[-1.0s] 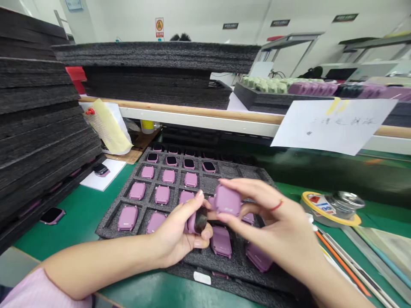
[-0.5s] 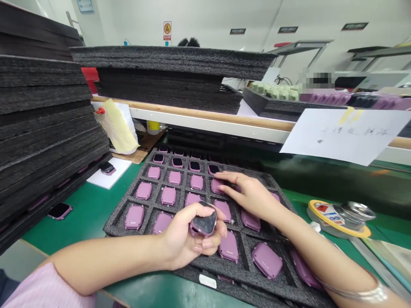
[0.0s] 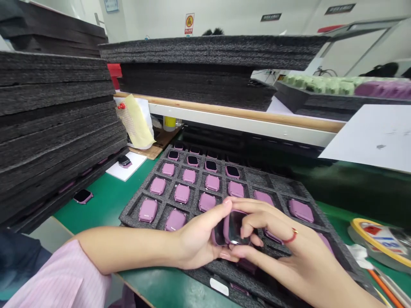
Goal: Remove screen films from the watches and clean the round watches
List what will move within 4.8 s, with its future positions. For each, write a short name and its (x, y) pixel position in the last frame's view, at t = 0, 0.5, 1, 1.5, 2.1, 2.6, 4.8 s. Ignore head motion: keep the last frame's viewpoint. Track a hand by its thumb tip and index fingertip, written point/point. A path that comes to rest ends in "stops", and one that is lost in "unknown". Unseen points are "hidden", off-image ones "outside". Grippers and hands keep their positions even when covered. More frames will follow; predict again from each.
purple smartwatch: (236, 228) (233, 227) (230, 228) (231, 226) (234, 231) (238, 234) (256, 176)
purple smartwatch: (219, 232) (215, 235) (216, 233) (216, 231) (218, 216) (217, 213) (223, 234)
left hand: (238, 196)/(252, 234) (233, 195)/(264, 224) (230, 191)/(262, 216) (232, 194)/(256, 214) (252, 206)/(254, 224) (247, 205)/(240, 225) (228, 192)/(241, 246)
right hand: (232, 242)/(242, 236) (298, 202)/(296, 210) (287, 207)/(294, 197) (293, 261)/(249, 239) (231, 245)/(238, 207) (235, 242)/(240, 208) (243, 215)/(233, 195)

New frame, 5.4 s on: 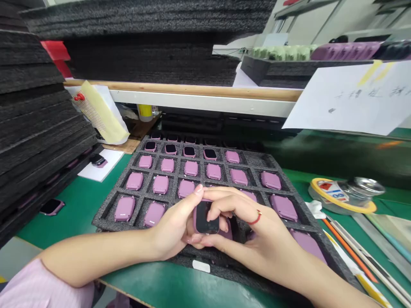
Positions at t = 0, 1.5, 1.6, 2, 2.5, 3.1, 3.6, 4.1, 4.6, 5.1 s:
purple smartwatch: (206, 217) (203, 210) (204, 211) (216, 217) (210, 217) (254, 159) hidden hidden hidden (254, 160)
purple smartwatch: (210, 154) (210, 154) (210, 154) (210, 154) (210, 154) (210, 154) (209, 152) (189, 149) (167, 147) (151, 143)
purple smartwatch: (189, 151) (189, 151) (189, 151) (189, 151) (189, 151) (189, 151) (189, 151) (184, 150) (165, 148) (148, 144)
purple smartwatch: (171, 149) (171, 149) (171, 149) (171, 149) (171, 149) (171, 149) (171, 149) (171, 149) (164, 149) (148, 145)
left hand: (210, 182)/(226, 226) (204, 180)/(229, 211) (206, 182)/(225, 213) (208, 184)/(217, 210) (210, 182)/(208, 210) (226, 200)/(215, 225) (247, 275)/(237, 286) (245, 284)/(237, 291) (247, 291)/(238, 282) (244, 296)/(229, 282)

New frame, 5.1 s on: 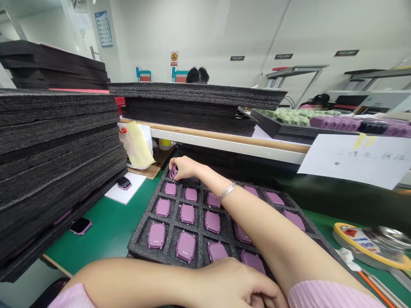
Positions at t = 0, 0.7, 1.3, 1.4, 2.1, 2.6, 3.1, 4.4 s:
purple smartwatch: (176, 170) (295, 246) (334, 248) (336, 249) (326, 255) (324, 253) (324, 256) (323, 251)
purple smartwatch: (174, 171) (276, 239) (310, 245) (312, 246) (304, 251) (303, 250) (303, 253) (301, 249)
purple smartwatch: (172, 172) (243, 232) (266, 244) (268, 246) (269, 251) (268, 250) (267, 251) (263, 247)
purple smartwatch: (171, 174) (231, 228) (251, 241) (253, 243) (253, 246) (252, 245) (251, 246) (247, 243)
left hand: outside (232, 206)/(257, 220) (256, 212)/(277, 237) (259, 213)/(277, 236) (287, 269)/(277, 231) (298, 284)/(281, 242) outside/(293, 258) (313, 299)/(271, 223)
right hand: (169, 173)/(171, 169) (242, 239)/(247, 210) (254, 253)/(273, 201) (255, 254)/(274, 202) (258, 261)/(284, 206) (253, 265)/(281, 200) (251, 264)/(282, 199) (250, 262)/(277, 194)

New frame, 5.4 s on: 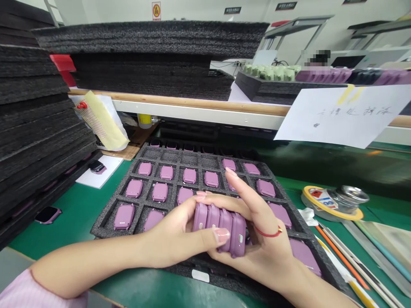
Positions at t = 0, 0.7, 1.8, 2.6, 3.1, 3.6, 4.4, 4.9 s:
purple smartwatch: (238, 235) (231, 233) (218, 230) (214, 213) (211, 217) (213, 218) (208, 218) (228, 171)
purple smartwatch: (224, 228) (218, 232) (207, 217) (198, 215) (194, 217) (195, 218) (189, 219) (204, 223)
purple smartwatch: (213, 219) (206, 233) (198, 215) (188, 217) (187, 221) (187, 221) (183, 221) (190, 219)
purple smartwatch: (200, 217) (193, 232) (188, 213) (179, 217) (179, 221) (179, 223) (178, 223) (182, 213)
left hand: (231, 234)/(229, 210) (237, 260)/(229, 210) (232, 227)/(228, 208) (203, 199)/(226, 211) (199, 197)/(229, 216) (200, 197)/(216, 204) (199, 189)/(219, 214) (218, 216)/(212, 206)
right hand: (201, 231)/(228, 171) (248, 220)/(231, 164) (198, 231)/(200, 182) (228, 223)/(236, 188) (204, 236)/(210, 198) unknown

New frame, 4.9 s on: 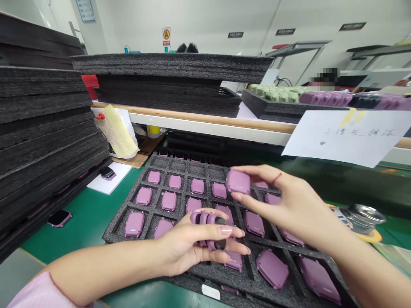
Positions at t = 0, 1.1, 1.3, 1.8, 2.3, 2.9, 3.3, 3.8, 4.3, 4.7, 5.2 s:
purple smartwatch: (238, 183) (216, 173) stops
purple smartwatch: (217, 234) (215, 226) (219, 235) (217, 232) (215, 230) (219, 233) (220, 183) (198, 170) stops
purple smartwatch: (203, 228) (201, 229) (204, 235) (202, 232) (201, 232) (200, 228) (205, 224) (214, 230) (212, 225) (217, 230) (217, 229)
purple smartwatch: (195, 222) (194, 233) (196, 236) (194, 233) (193, 235) (193, 235) (192, 217) (198, 235) (196, 233) (198, 237) (199, 237)
left hand: (232, 227)/(224, 217) (214, 200)/(226, 229) (215, 202)/(229, 224) (216, 199)/(229, 225) (213, 200)/(223, 225) (216, 202)/(224, 226) (219, 205)/(220, 219) (213, 201)/(230, 226) (208, 196)/(219, 223) (214, 198)/(235, 226) (209, 197)/(223, 234)
right hand: (233, 190)/(231, 170) (219, 233)/(222, 234) (248, 217)/(250, 229) (249, 210)/(250, 209) (227, 258)/(216, 251) (216, 243)/(218, 211) (217, 191)/(212, 171) (210, 163)/(201, 159) (214, 232)/(220, 238) (269, 197)/(273, 199) (246, 247)/(223, 244)

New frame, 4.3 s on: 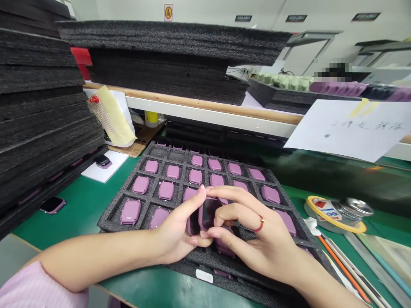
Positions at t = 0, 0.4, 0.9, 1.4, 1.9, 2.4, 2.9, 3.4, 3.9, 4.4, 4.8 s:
purple smartwatch: (211, 214) (215, 218) (216, 217) (222, 225) (222, 180) (175, 156) stops
purple smartwatch: (193, 222) (195, 225) (196, 225) (199, 228) (200, 211) (213, 237) (213, 222) (210, 213) (209, 216) (210, 215) (217, 221)
left hand: (208, 184)/(218, 212) (214, 187)/(233, 214) (209, 186)/(220, 222) (218, 192)/(225, 222) (233, 210)/(219, 213) (225, 201)/(233, 251) (211, 185)/(231, 223) (206, 182)/(220, 206) (205, 181)/(224, 212) (209, 182)/(224, 214) (211, 185)/(223, 215)
right hand: (212, 221)/(218, 226) (273, 186)/(276, 188) (244, 235)/(222, 232) (210, 235)/(215, 201) (215, 188)/(213, 169) (169, 163)/(169, 152) (213, 190)/(201, 178) (218, 208)/(222, 214) (242, 206)/(245, 203) (221, 238)/(211, 226) (210, 236)/(221, 202)

